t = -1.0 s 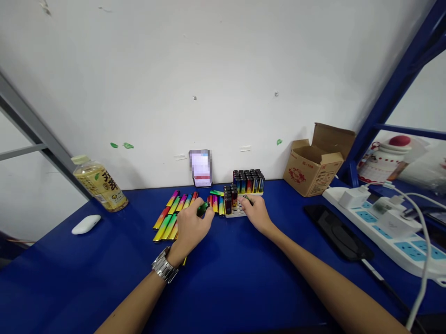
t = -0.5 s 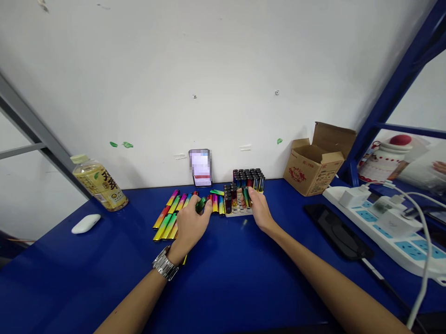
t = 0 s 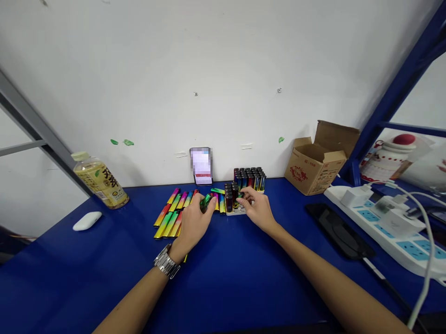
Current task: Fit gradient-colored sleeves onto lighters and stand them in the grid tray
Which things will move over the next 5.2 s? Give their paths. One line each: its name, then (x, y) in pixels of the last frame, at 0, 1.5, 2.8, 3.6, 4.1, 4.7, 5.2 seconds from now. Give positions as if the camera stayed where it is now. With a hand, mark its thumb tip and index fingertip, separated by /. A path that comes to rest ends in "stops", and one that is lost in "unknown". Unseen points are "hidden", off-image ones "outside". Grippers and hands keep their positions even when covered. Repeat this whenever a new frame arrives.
green gradient lighter: (205, 201) (238, 201) stops
red gradient lighter: hidden hidden (256, 193) (251, 189) (247, 188) (242, 190) (241, 189)
magenta-yellow gradient lighter: (217, 202) (217, 202) hidden (213, 209) (212, 212) (210, 199) (206, 209)
left hand: (214, 199)/(206, 207) (209, 209)/(208, 209) (218, 209)/(220, 203) (214, 210)/(211, 210) (213, 213)/(211, 217) (212, 203)/(212, 205) (214, 206)/(206, 218)
right hand: (238, 197)/(239, 195) (239, 200)/(240, 203) (246, 190)/(256, 203) (253, 185)/(246, 194) (244, 188)/(242, 185) (244, 192)/(242, 198) (245, 196)/(242, 197)

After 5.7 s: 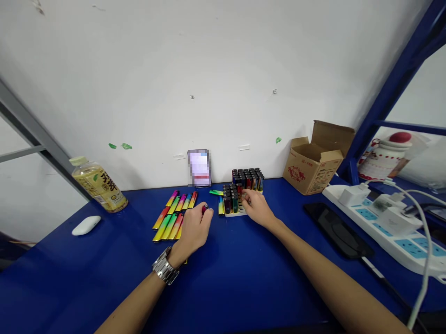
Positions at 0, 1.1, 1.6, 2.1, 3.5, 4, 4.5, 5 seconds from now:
white grid tray: (237, 212) (237, 212) (237, 212) (236, 211) (205, 212) stops
magenta-yellow gradient lighter: (204, 210) (247, 190) (243, 190) (210, 207) stops
blue-yellow gradient lighter: (221, 206) (221, 208) (215, 208) (209, 209) (182, 178) (184, 174) (189, 169) (193, 184)
green gradient lighter: (216, 192) (216, 192) (216, 192) (216, 192) (215, 186) (226, 188) (225, 192) (229, 188)
left hand: (210, 208)/(202, 219) (217, 218)/(225, 201) (215, 214)/(217, 209) (207, 213)/(210, 209) (189, 176)/(191, 177) (190, 164)/(193, 165) (194, 155)/(193, 158) (205, 171)/(200, 187)
right hand: (244, 199)/(240, 198) (256, 185)/(254, 186) (248, 190)/(243, 190) (244, 202)/(246, 198) (219, 194)/(218, 189) (223, 189)/(224, 193) (222, 193)/(225, 198) (222, 184)/(229, 200)

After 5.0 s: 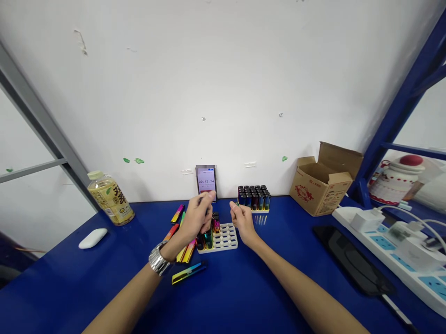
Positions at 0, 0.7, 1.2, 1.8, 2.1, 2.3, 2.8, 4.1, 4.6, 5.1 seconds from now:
blue-yellow gradient lighter: (202, 202) (220, 237) (218, 239) (210, 230) (212, 234) (214, 227) (208, 234) hidden hidden hidden
green gradient lighter: (237, 207) (240, 212) (234, 215) (224, 221) (226, 228) (225, 226) (226, 229) hidden hidden hidden
green-yellow gradient lighter: (177, 245) (177, 245) (177, 245) (177, 245) (177, 245) (177, 245) (177, 245) (177, 245) (177, 245) (171, 235)
green-yellow gradient lighter: (169, 247) (169, 247) (169, 247) (169, 247) (169, 247) (169, 247) (169, 247) hidden (175, 240) hidden
left hand: (215, 191)/(209, 206) (228, 227)/(226, 243) (212, 222)/(228, 237) (218, 223)/(214, 230) (209, 220)/(219, 235) (220, 224)/(223, 233) (219, 228)/(209, 249) (197, 216)/(197, 214) (183, 240)/(170, 242) (170, 241)/(167, 237)

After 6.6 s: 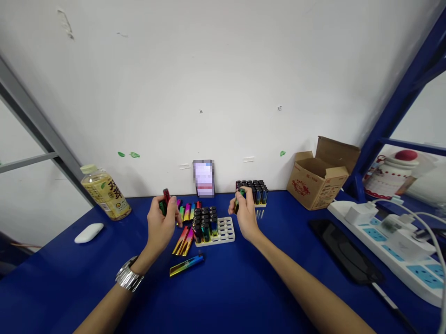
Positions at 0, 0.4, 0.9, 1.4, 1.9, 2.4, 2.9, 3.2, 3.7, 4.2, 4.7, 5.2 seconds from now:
green-yellow gradient lighter: (239, 198) (239, 206) (234, 208) (216, 226) (213, 229) stops
green-yellow gradient lighter: (162, 208) (165, 215) (167, 217) (168, 217) (174, 221) (175, 227) (176, 223) (177, 223) (178, 223) (178, 224) (181, 227) (193, 216)
red-yellow gradient lighter: (167, 198) (170, 206) (171, 207) (172, 209) (175, 211) (188, 215) (234, 200) (235, 203) (232, 204) (222, 211) stops
left hand: (179, 199)/(173, 202) (178, 207)/(173, 210) (180, 208)/(176, 212) (181, 210)/(177, 212) (187, 214)/(182, 212) (187, 220)/(181, 215) (182, 217)/(184, 215) (184, 217)/(186, 217) (184, 218)/(187, 217) (186, 219)/(187, 216) (185, 223)/(189, 219) (190, 226)/(191, 211)
right hand: (237, 192)/(235, 194) (231, 205)/(238, 214) (237, 197)/(227, 207) (211, 226)/(217, 223) (209, 236)/(227, 237) (184, 211)/(182, 209) (227, 195)/(235, 210) (230, 201)/(238, 210) (233, 194)/(227, 203) (216, 205)/(221, 207) (210, 213)/(212, 209) (197, 213)/(194, 210)

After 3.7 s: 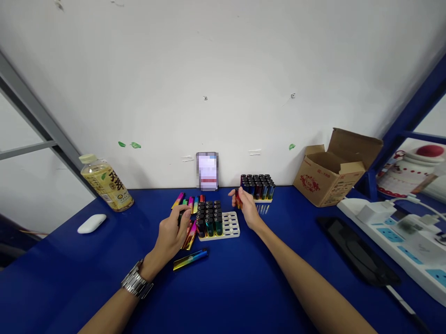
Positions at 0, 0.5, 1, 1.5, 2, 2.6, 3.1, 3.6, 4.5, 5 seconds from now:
green-yellow gradient lighter: (180, 216) (181, 217) (184, 220) (197, 210) (242, 194) (242, 197) (239, 199) (229, 211) stops
red-yellow gradient lighter: (238, 199) (227, 205) (224, 205) (225, 207) (225, 208) (225, 208) (225, 208) hidden hidden hidden
lime-yellow gradient lighter: (184, 207) (184, 207) (184, 207) (184, 207) (184, 207) (184, 207) (184, 207) (184, 207) (176, 200) (213, 200)
left hand: (188, 211)/(190, 210) (189, 212)/(190, 210) (188, 216)/(192, 212) (193, 220)/(195, 204) (179, 206)/(183, 206) (182, 206)/(185, 209) (178, 205)/(178, 207) (181, 207)/(182, 200) (175, 208)/(175, 207) (203, 212)/(206, 195)
right hand: (239, 188)/(231, 198) (220, 199)/(225, 201) (214, 208)/(216, 203) (201, 207)/(198, 203) (235, 188)/(241, 201) (234, 196)/(244, 205) (232, 195)/(234, 204) (223, 207)/(235, 216) (234, 195)/(233, 211) (203, 198)/(202, 191)

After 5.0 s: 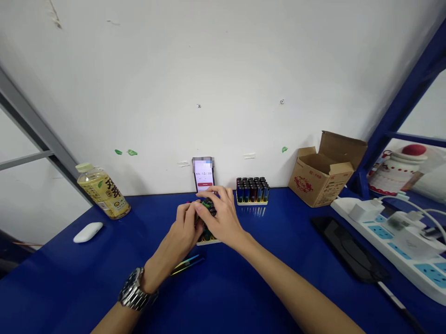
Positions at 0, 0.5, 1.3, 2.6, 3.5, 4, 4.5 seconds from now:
lime-yellow gradient lighter: (207, 205) (239, 199) (239, 203) (224, 219) stops
pink-yellow gradient lighter: hidden (179, 207) (180, 207) (175, 208) (190, 192) (197, 186) (197, 193)
left hand: (199, 217)/(201, 200) (183, 211)/(181, 196) (184, 212)/(183, 198) (181, 212)/(177, 198) (201, 188)/(193, 203) (210, 182)/(202, 199) (214, 195)/(206, 204)
right hand: (198, 202)/(197, 196) (231, 194)/(238, 207) (231, 200)/(241, 210) (221, 212)/(233, 223) (225, 206)/(235, 222) (225, 206)/(233, 222) (226, 202)/(222, 202)

